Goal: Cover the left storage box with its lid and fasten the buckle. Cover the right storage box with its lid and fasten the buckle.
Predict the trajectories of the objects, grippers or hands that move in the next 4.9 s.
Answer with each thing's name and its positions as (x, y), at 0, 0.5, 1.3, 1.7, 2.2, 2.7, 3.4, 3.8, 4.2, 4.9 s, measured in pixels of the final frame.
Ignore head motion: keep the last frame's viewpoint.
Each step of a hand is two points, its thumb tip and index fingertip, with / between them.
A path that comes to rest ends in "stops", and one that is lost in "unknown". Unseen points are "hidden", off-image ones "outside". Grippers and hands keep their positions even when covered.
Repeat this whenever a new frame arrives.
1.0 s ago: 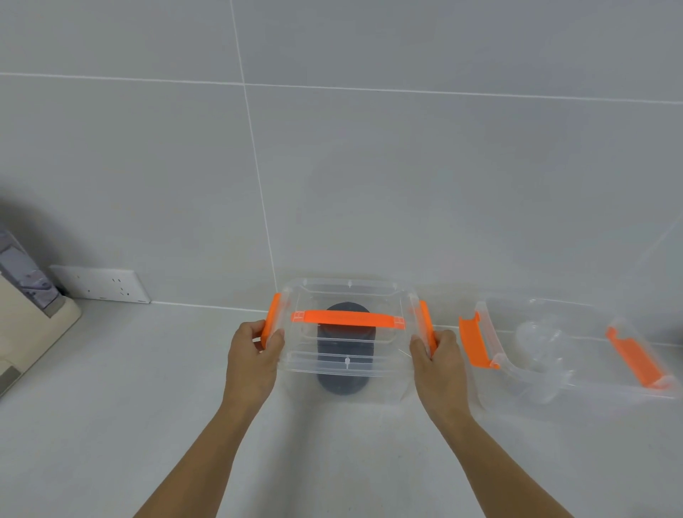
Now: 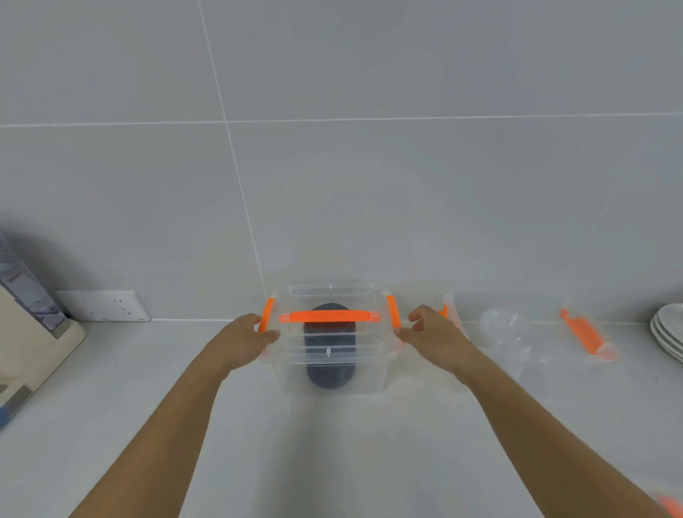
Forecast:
clear plastic lid with orange handle: (667, 504) (667, 504) (667, 504) (667, 504) outside outside (593, 327) (580, 305) (563, 310) (558, 319)
left hand: (278, 327)/(265, 319) (430, 345)/(406, 305) outside/(588, 447) outside/(615, 487) (637, 504)/(579, 437) (607, 453)/(602, 434) (543, 355)/(525, 333) (479, 313)/(486, 308) (473, 326)/(482, 316) (473, 337)/(455, 309)
right hand: (394, 325)/(406, 317) (525, 372)/(555, 306) outside outside outside (668, 398)/(665, 376) (612, 346)/(599, 329) (610, 315)/(603, 324) (586, 314)/(582, 304) (587, 329)/(586, 310)

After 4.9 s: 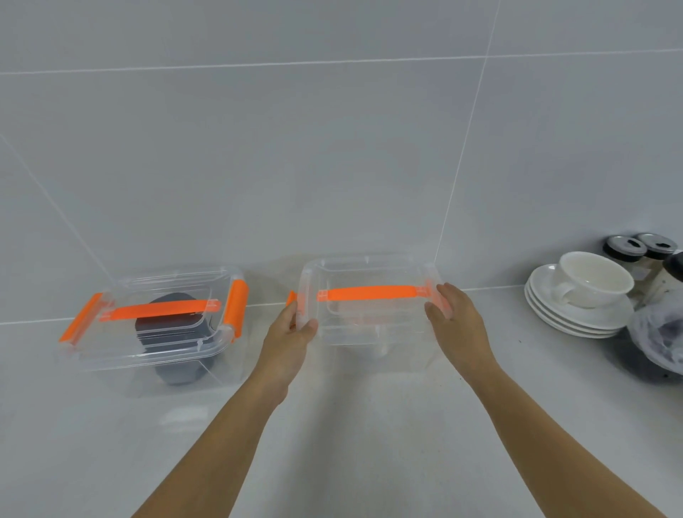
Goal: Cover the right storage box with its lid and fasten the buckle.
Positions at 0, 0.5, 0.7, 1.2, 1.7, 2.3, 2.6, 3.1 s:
left hand: (313, 320)/(303, 290) (323, 308)/(308, 281) (321, 306)/(309, 284) (328, 287)/(312, 277) (329, 292)/(306, 273) (312, 299)/(308, 314) (313, 297)/(302, 294) (307, 294)/(303, 301)
right hand: (430, 301)/(439, 281) (424, 295)/(432, 276) (423, 294)/(431, 277) (413, 283)/(430, 267) (413, 286)/(431, 267) (432, 284)/(447, 301) (432, 286)/(444, 294) (441, 286)/(448, 299)

